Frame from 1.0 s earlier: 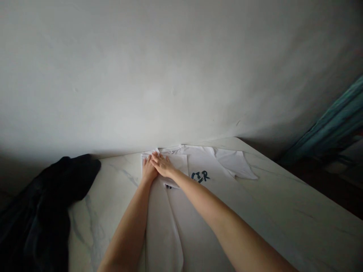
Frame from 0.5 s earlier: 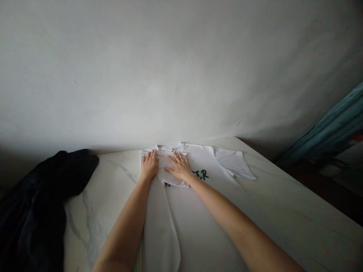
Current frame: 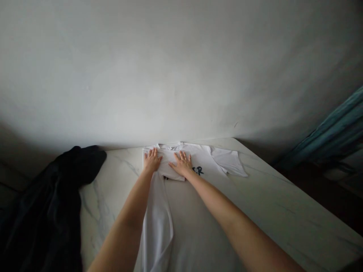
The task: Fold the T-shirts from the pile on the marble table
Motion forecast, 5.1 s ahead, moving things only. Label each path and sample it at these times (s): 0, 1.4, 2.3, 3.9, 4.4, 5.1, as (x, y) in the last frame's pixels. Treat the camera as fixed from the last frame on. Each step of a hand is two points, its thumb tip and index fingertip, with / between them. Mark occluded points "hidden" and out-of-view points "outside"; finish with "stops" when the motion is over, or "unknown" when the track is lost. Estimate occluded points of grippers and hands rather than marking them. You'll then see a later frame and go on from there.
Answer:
white T-shirt with blue lettering: (190, 208) (197, 220) (205, 228) (198, 218) (201, 221) (198, 222)
left hand: (161, 157)/(157, 149) (163, 216)/(162, 197) outside (160, 179)/(164, 170) (161, 179)/(160, 166) (164, 204)/(160, 188)
right hand: (168, 163)/(175, 153) (175, 196)/(175, 180) outside (151, 247)/(137, 222) outside (164, 201)/(159, 190)

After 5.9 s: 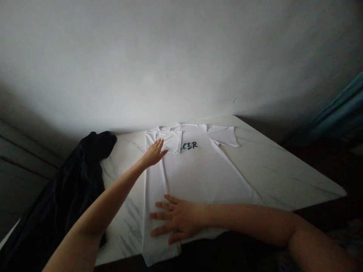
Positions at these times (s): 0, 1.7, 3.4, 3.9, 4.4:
white T-shirt with blue lettering: (190, 180) (185, 165) (182, 173) (178, 170) (176, 165)
left hand: (167, 151)/(165, 141) (201, 133)/(203, 130) (175, 126)/(175, 126) (170, 130)/(169, 134) (171, 129)/(172, 134)
right hand: (169, 246)/(152, 236) (225, 129)/(227, 126) (203, 158)/(200, 155) (189, 148)/(190, 151) (186, 124)/(182, 124)

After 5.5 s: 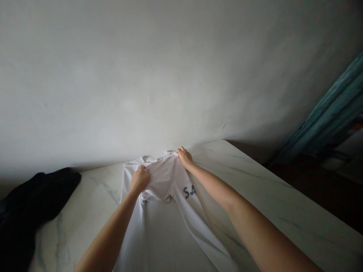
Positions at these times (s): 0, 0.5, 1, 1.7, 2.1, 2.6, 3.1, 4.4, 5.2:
white T-shirt with blue lettering: (164, 223) (164, 225) (167, 232) (167, 232) (168, 234) (168, 233) (168, 234) (166, 236) (164, 236)
left hand: (147, 174)/(146, 170) (152, 179)/(144, 172) (150, 192)/(150, 181) (143, 176)/(143, 176) (146, 177)/(145, 174) (145, 172)/(145, 170) (142, 172)/(144, 168) (146, 213)/(156, 204) (131, 179)/(132, 174)
right hand: (178, 154)/(174, 154) (170, 166)/(173, 157) (170, 166)/(172, 157) (161, 206)/(159, 198) (158, 203)/(156, 203) (160, 202)/(155, 200) (156, 207)/(154, 204) (156, 175)/(152, 171) (154, 182)/(152, 172)

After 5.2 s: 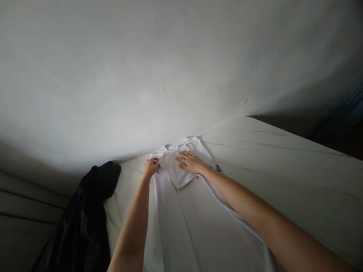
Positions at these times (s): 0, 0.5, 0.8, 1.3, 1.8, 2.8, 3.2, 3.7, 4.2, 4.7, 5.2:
white T-shirt with blue lettering: (196, 208) (194, 204) (195, 204) (195, 206) (196, 209) (195, 214) (193, 210) (196, 204) (199, 206) (202, 208) (207, 213)
left hand: (158, 164)/(158, 160) (160, 162)/(160, 162) (162, 163)/(160, 162) (158, 164)/(157, 163) (159, 164)/(159, 163) (159, 162)/(159, 161) (152, 163)/(155, 158) (183, 169)/(183, 158) (193, 161)/(193, 150) (209, 152)/(204, 144) (217, 178)/(219, 166)

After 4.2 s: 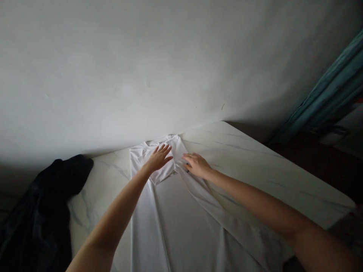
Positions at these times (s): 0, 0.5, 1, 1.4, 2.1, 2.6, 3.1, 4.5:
white T-shirt with blue lettering: (173, 200) (176, 201) (179, 206) (179, 218) (180, 221) (178, 217) (180, 220) (178, 222)
left hand: (172, 158)/(173, 148) (188, 150)/(184, 143) (192, 174)/(194, 163) (193, 211)/(205, 205) (217, 260)/(219, 252) outside/(239, 264) outside/(254, 271) outside
right hand: (185, 165)/(181, 159) (189, 190)/(190, 188) (200, 203)/(203, 202) (221, 232)/(213, 216) (211, 211)/(212, 216) (206, 193)/(205, 185) (227, 208)/(224, 204) (193, 213)/(189, 193)

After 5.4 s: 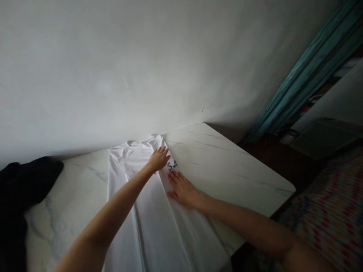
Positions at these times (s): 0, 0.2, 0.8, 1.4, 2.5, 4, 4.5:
white T-shirt with blue lettering: (150, 204) (150, 201) (150, 196) (150, 198) (156, 221) (145, 219) (142, 172)
left hand: (169, 156)/(169, 150) (165, 151)/(166, 145) (152, 141)/(153, 140) (150, 141)/(149, 140) (180, 231)/(188, 206) outside (101, 148)/(109, 151)
right hand: (166, 193)/(167, 175) (170, 202)/(169, 182) (159, 147)/(159, 141) (156, 144)/(157, 138) (201, 255)/(184, 222) (196, 200)/(193, 204) (156, 134)/(158, 140)

